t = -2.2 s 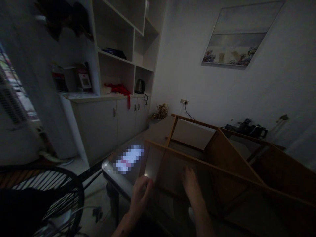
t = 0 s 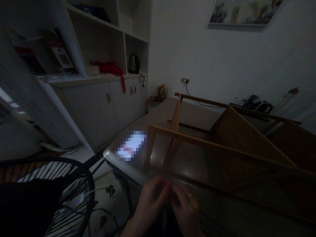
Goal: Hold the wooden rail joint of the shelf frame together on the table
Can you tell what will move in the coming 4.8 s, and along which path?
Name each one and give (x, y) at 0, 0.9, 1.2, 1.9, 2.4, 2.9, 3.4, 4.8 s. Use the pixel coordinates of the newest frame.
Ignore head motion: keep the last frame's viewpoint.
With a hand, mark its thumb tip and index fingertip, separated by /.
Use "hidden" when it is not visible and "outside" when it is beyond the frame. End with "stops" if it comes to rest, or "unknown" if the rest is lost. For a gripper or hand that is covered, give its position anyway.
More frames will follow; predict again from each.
wooden shelf frame: (222, 148) (222, 148) (221, 148) (220, 147) (219, 146) (215, 144) (211, 144) (204, 145)
left hand: (170, 184)/(170, 189) (158, 177)/(157, 184) (160, 176)/(160, 179) (159, 176)/(159, 180) (161, 175)/(160, 179) (159, 176)/(160, 181) (158, 178)/(159, 185) (159, 176)/(160, 179)
right hand: (172, 190)/(169, 187) (179, 169)/(176, 166) (176, 171)/(174, 173) (176, 174)/(175, 175) (178, 161)/(175, 164) (173, 167)/(165, 166) (173, 171)/(167, 168) (167, 165)/(165, 167)

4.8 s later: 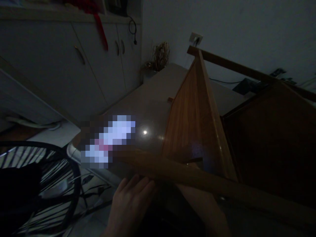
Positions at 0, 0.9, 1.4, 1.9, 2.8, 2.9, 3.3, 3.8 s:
wooden shelf frame: (232, 151) (232, 153) (231, 152) (231, 151) (231, 148) (230, 145) (238, 145) (266, 157)
left hand: (152, 186)/(154, 184) (148, 188)/(149, 185) (147, 187)/(153, 184) (147, 189)/(149, 188) unknown

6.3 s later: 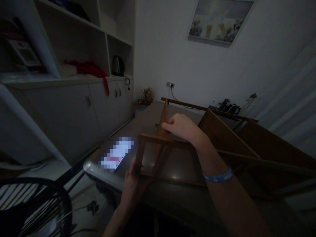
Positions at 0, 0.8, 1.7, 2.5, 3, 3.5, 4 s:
wooden shelf frame: (210, 147) (210, 148) (202, 147) (205, 147) (206, 147) (209, 149) (211, 149)
left hand: (150, 176)/(140, 161) (152, 180)/(140, 165) (150, 183)/(138, 167) (150, 182)/(137, 169) (151, 182)/(137, 167) (151, 181)/(137, 165) (152, 180)/(139, 165)
right hand: (163, 125)/(173, 132) (164, 124)/(174, 135) (174, 198)/(173, 183) (179, 175)/(176, 182) (179, 175)/(175, 178) (181, 125)/(192, 135) (162, 126)/(177, 135)

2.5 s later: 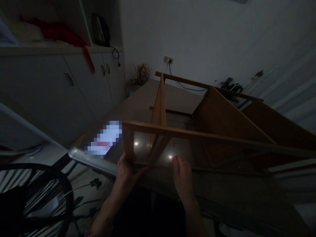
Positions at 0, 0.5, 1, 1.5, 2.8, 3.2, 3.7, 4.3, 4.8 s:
wooden shelf frame: (205, 130) (206, 130) (209, 132) (211, 132) (207, 134) (203, 132) stops
small metal hex key: (174, 144) (174, 144) hidden hidden (247, 130) (150, 204) (151, 184) (149, 182) (151, 180)
left hand: (145, 166)/(131, 154) (146, 166)/(131, 152) (146, 165)/(131, 150) (147, 164)/(132, 150) (145, 171)/(131, 155) (146, 172)/(132, 156) (145, 172)/(132, 158) stops
right hand: (175, 159)/(172, 165) (175, 160)/(171, 162) (182, 101)/(196, 115) (155, 106)/(174, 117) (243, 108)/(227, 125) (156, 201)/(153, 199) (153, 194)/(148, 194) (153, 193)/(148, 192) (154, 193)/(151, 192)

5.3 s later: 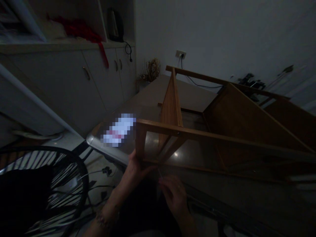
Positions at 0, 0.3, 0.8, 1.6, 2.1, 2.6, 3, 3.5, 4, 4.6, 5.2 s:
wooden shelf frame: (216, 130) (216, 131) (216, 131) (217, 132) (217, 132) (217, 132) (224, 131) stops
left hand: (152, 165)/(141, 150) (151, 165)/(140, 149) (150, 167)/(140, 150) (151, 169)/(141, 150) (151, 168)/(141, 150) (147, 169)/(142, 149) (125, 153)/(100, 107) (187, 139)/(183, 113) (180, 133)/(185, 114) (182, 134)/(184, 116) (182, 134)/(183, 115)
right hand: (162, 185)/(159, 184) (162, 185)/(159, 184) (162, 185)/(159, 184) (157, 186)/(154, 183) (154, 183)/(151, 180) (156, 186)/(151, 182) (155, 186)/(152, 185) (155, 187)/(150, 182) (160, 188)/(152, 183) (161, 188)/(153, 180) (151, 183)/(149, 177)

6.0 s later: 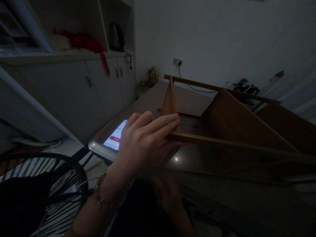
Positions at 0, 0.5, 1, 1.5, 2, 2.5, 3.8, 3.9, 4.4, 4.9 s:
wooden shelf frame: (213, 136) (214, 136) (216, 137) (218, 139) (219, 139) (216, 137) stops
right hand: (157, 185)/(150, 176) (157, 187)/(154, 181) (155, 188)/(150, 179) (153, 190)/(148, 182) (156, 183)/(147, 181) (150, 187)/(144, 179) (154, 187)/(148, 180) (154, 188)/(147, 180) (158, 186)/(147, 180) (152, 184)/(144, 176)

